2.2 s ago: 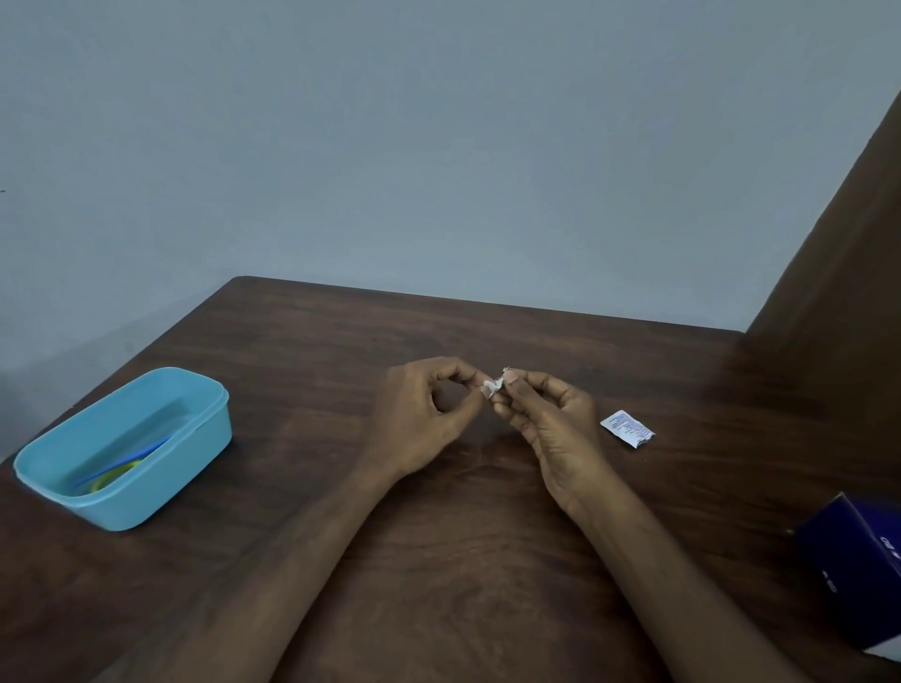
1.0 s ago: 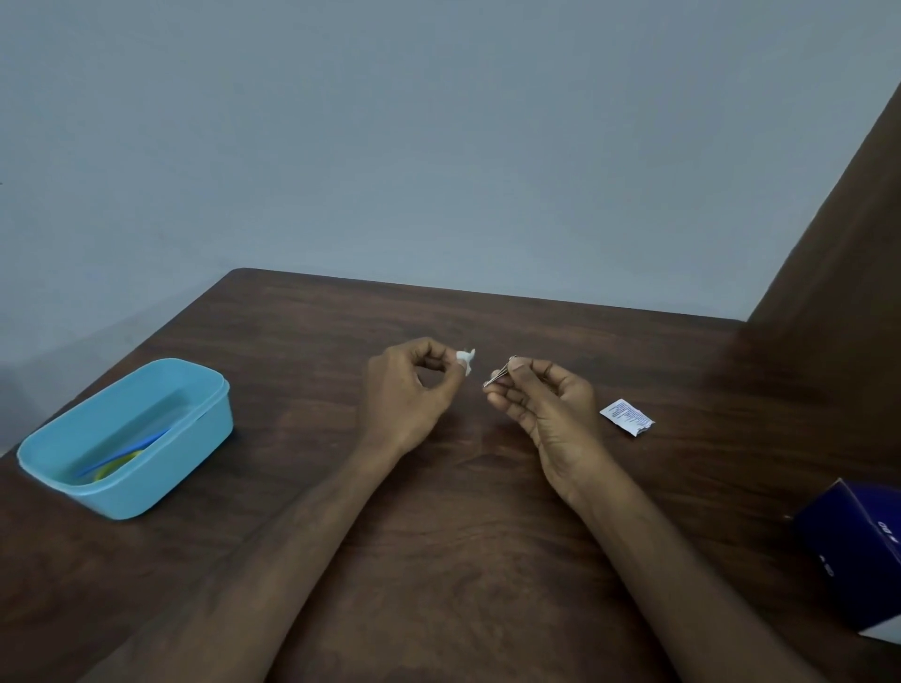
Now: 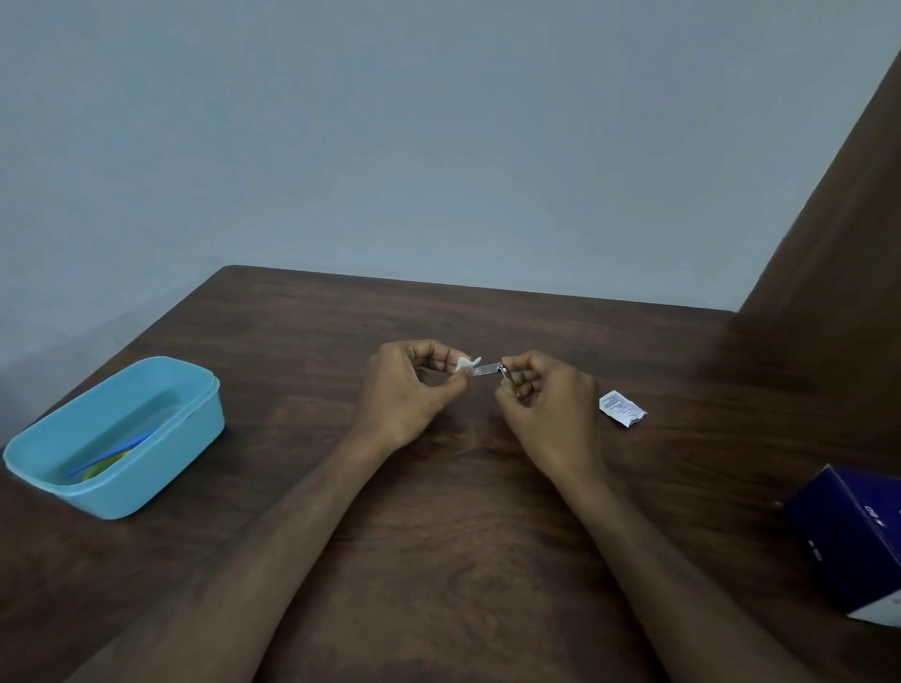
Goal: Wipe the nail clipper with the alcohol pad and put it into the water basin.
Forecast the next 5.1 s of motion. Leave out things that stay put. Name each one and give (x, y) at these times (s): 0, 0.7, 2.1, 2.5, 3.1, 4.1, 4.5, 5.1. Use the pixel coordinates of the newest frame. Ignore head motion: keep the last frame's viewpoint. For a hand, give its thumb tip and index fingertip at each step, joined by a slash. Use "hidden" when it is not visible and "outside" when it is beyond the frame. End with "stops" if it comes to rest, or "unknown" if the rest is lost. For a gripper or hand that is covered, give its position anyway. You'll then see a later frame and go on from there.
white alcohol pad: (466, 363) (464, 356) (488, 373) (487, 369) (488, 370) (457, 342) (479, 346) (479, 351)
left hand: (466, 372)/(466, 367) (463, 360)/(462, 358) (470, 372)/(478, 364) (473, 371)/(480, 363) (473, 372)/(481, 363) (451, 342)/(451, 342) (464, 354)/(476, 348) (477, 358)/(477, 361)
right hand: (506, 384)/(499, 370) (509, 355)/(508, 361) (502, 360)/(496, 362) (502, 358)/(497, 361) (497, 360)/(493, 364) (480, 371)/(474, 384) (488, 361)/(484, 367) (485, 371)/(491, 379)

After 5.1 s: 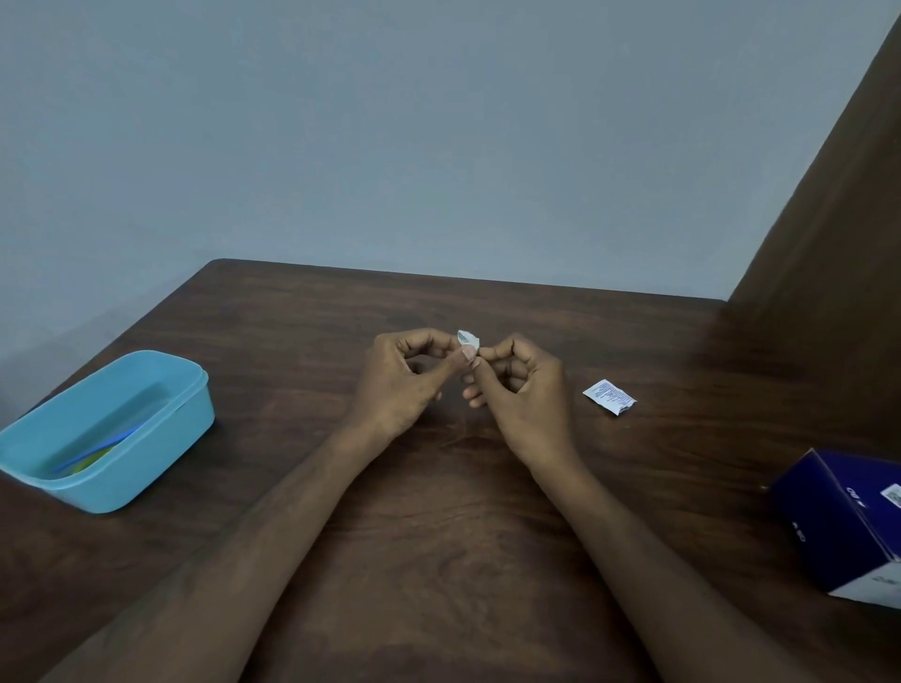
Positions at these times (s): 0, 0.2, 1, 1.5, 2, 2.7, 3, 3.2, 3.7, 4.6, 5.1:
metal nail clipper: (474, 360) (469, 356) (482, 335) (482, 338) (476, 364) (495, 353) (495, 356) (500, 349) (493, 360) (480, 341) (466, 355)
white alcohol pad: (469, 341) (450, 325) (471, 337) (472, 338) (456, 333) (473, 353) (473, 358) (472, 361) (469, 353) (470, 345) (447, 325)
left hand: (468, 348)/(467, 351) (452, 328)/(452, 340) (460, 341)/(469, 338) (465, 345)/(470, 340) (461, 336)/(459, 344) (470, 353)/(468, 357) (469, 358)/(465, 362) (471, 361)/(467, 366) (467, 357)/(462, 362) (470, 348)/(470, 345) (445, 319)/(448, 330)
right hand: (475, 361)/(482, 369) (478, 368)/(484, 376) (493, 346)/(489, 348) (492, 349)/(489, 350) (475, 366)/(474, 362) (496, 355)/(492, 341) (495, 355)/(495, 351) (502, 348)/(503, 348) (486, 354)/(485, 359) (492, 350)/(495, 359) (474, 364)/(479, 371)

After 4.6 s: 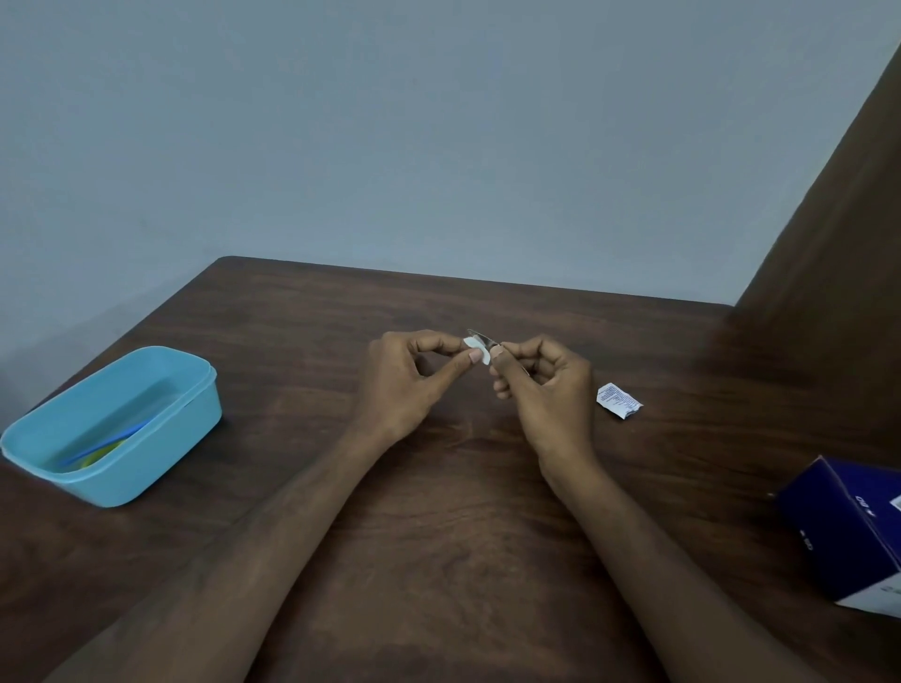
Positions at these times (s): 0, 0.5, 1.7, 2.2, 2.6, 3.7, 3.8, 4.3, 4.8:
metal nail clipper: (487, 342) (473, 357) (504, 341) (491, 353) (508, 353) (500, 349) (498, 338) (482, 334) (475, 339)
white alcohol pad: (477, 346) (455, 326) (454, 334) (480, 359) (467, 337) (479, 354) (470, 354) (472, 337) (472, 349)
left hand: (477, 349)/(478, 347) (453, 320)/(457, 331) (452, 328)/(457, 334) (475, 360)/(474, 354) (462, 337)/(457, 341) (470, 357)/(468, 351) (466, 351)/(459, 351) (469, 346)/(474, 347) (470, 351)/(479, 359)
right hand: (499, 352)/(502, 361) (481, 365)/(486, 372) (491, 358)/(495, 343) (494, 352)/(493, 350) (501, 354)/(500, 349) (493, 354)/(498, 347) (508, 344)/(513, 339) (483, 358)/(498, 350) (486, 360)/(495, 345)

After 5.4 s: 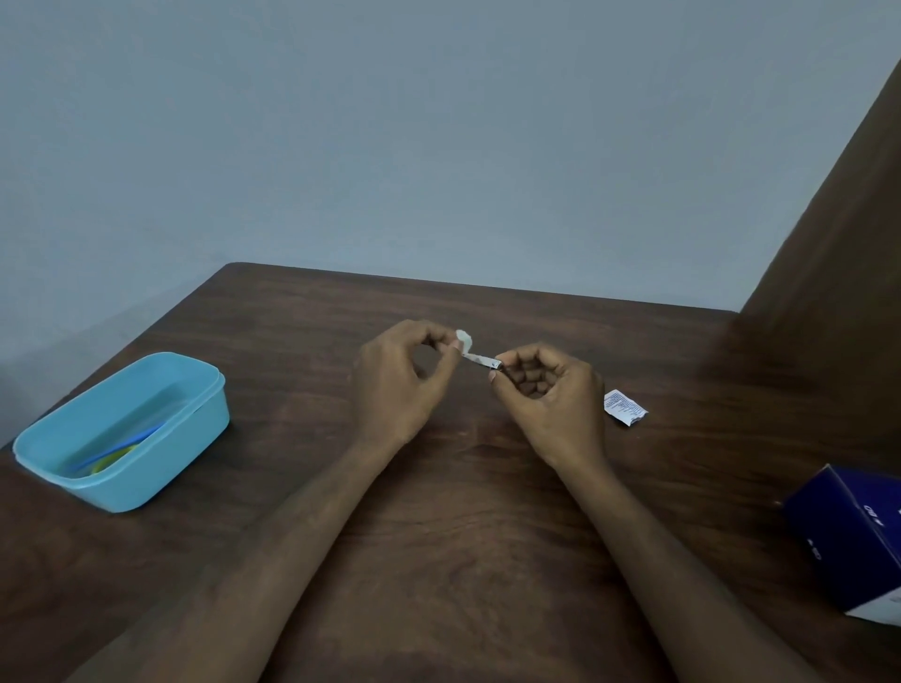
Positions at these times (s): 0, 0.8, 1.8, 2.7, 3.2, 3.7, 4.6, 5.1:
metal nail clipper: (484, 360) (488, 371) (504, 372) (492, 374) (491, 381) (495, 373) (495, 379) (495, 386)
white alcohol pad: (463, 339) (473, 346) (490, 375) (479, 361) (454, 352) (474, 353) (481, 374) (490, 382)
left hand: (456, 340)/(456, 344) (467, 341)/(460, 348) (487, 375)/(487, 369) (477, 361)/(473, 362) (453, 347)/(444, 354) (470, 347)/(470, 347) (478, 372)/(471, 367) (481, 382)/(476, 377)
right hand: (495, 374)/(501, 366) (495, 361)/(500, 361) (504, 359)/(504, 363) (497, 371)/(515, 382) (503, 373)/(513, 375) (509, 361)/(507, 367) (501, 367)/(498, 376) (502, 367)/(492, 366)

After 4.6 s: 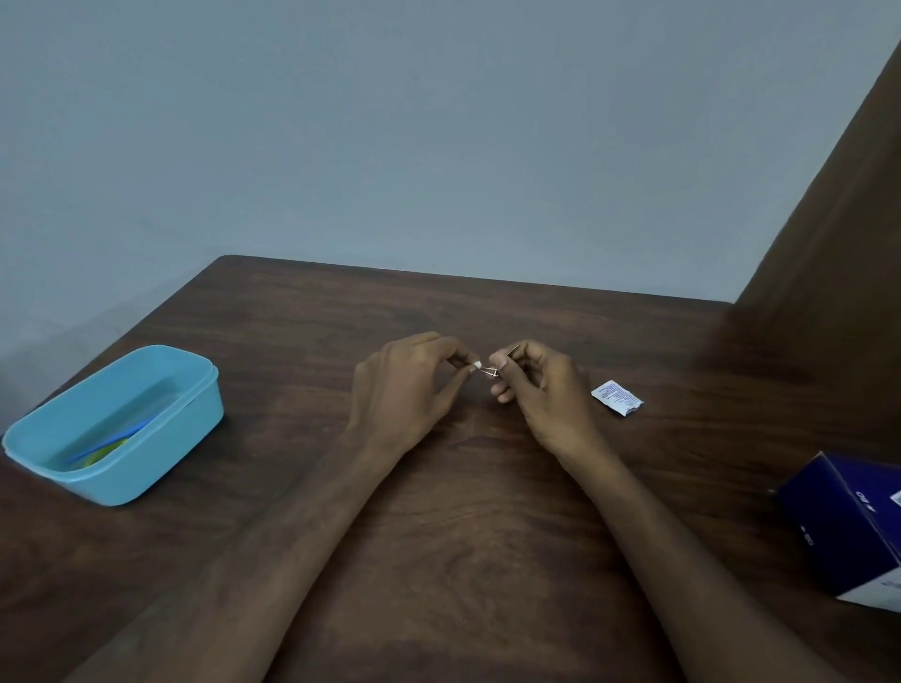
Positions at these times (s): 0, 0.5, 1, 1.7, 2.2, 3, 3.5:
metal nail clipper: (491, 370) (491, 377) (496, 372) (495, 353) (468, 366) (477, 363) (480, 370)
white alcohol pad: (477, 365) (486, 373) (477, 369) (448, 351) (461, 344) (467, 371) (472, 356)
left hand: (473, 363)/(467, 358) (477, 373)/(472, 368) (472, 366)/(463, 363) (449, 347)/(436, 335) (464, 339)/(463, 353) (479, 369)/(477, 364) (484, 379)/(478, 365)
right hand: (497, 358)/(494, 367) (497, 358)/(488, 357) (508, 353)/(497, 351) (512, 341)/(504, 346) (477, 366)/(472, 354) (480, 370)/(492, 369) (486, 366)/(492, 356)

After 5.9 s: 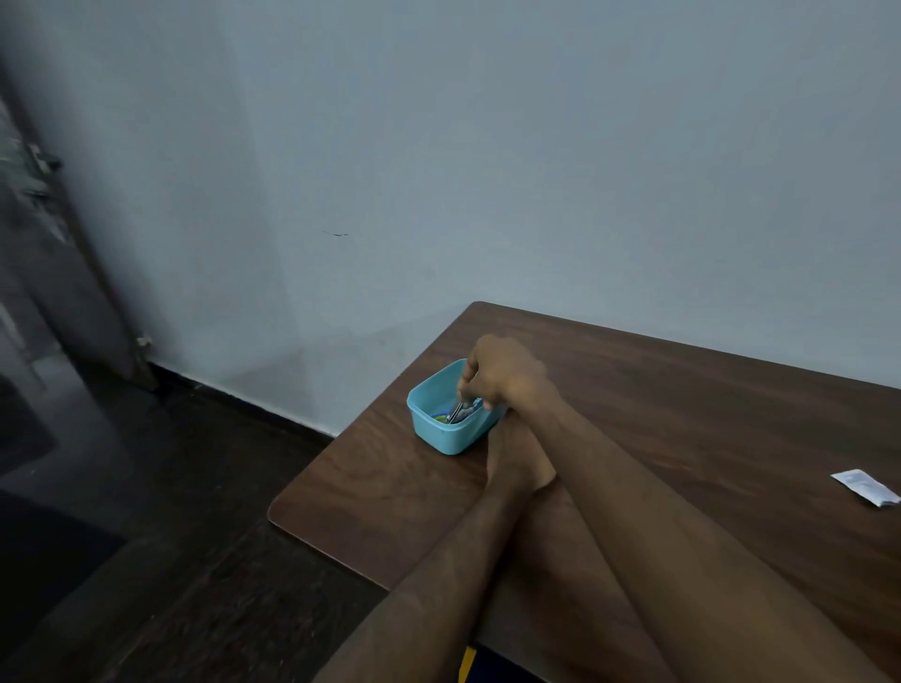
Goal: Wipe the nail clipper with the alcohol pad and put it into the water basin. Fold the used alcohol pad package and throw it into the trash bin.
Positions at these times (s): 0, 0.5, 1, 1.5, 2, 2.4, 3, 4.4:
white alcohol pad: hidden hidden hidden (588, 421) (691, 447) outside (900, 470) (765, 433)
alcohol pad package: (866, 487) (866, 487) (866, 487) (866, 487) (866, 487) (866, 487) (853, 483) (754, 426)
right hand: (468, 399)/(467, 397) (489, 355)/(501, 353) (509, 370)/(494, 374) (621, 408)/(609, 411) (689, 454)/(684, 457) (892, 469)/outside (900, 476)/outside (761, 430)/(772, 438)

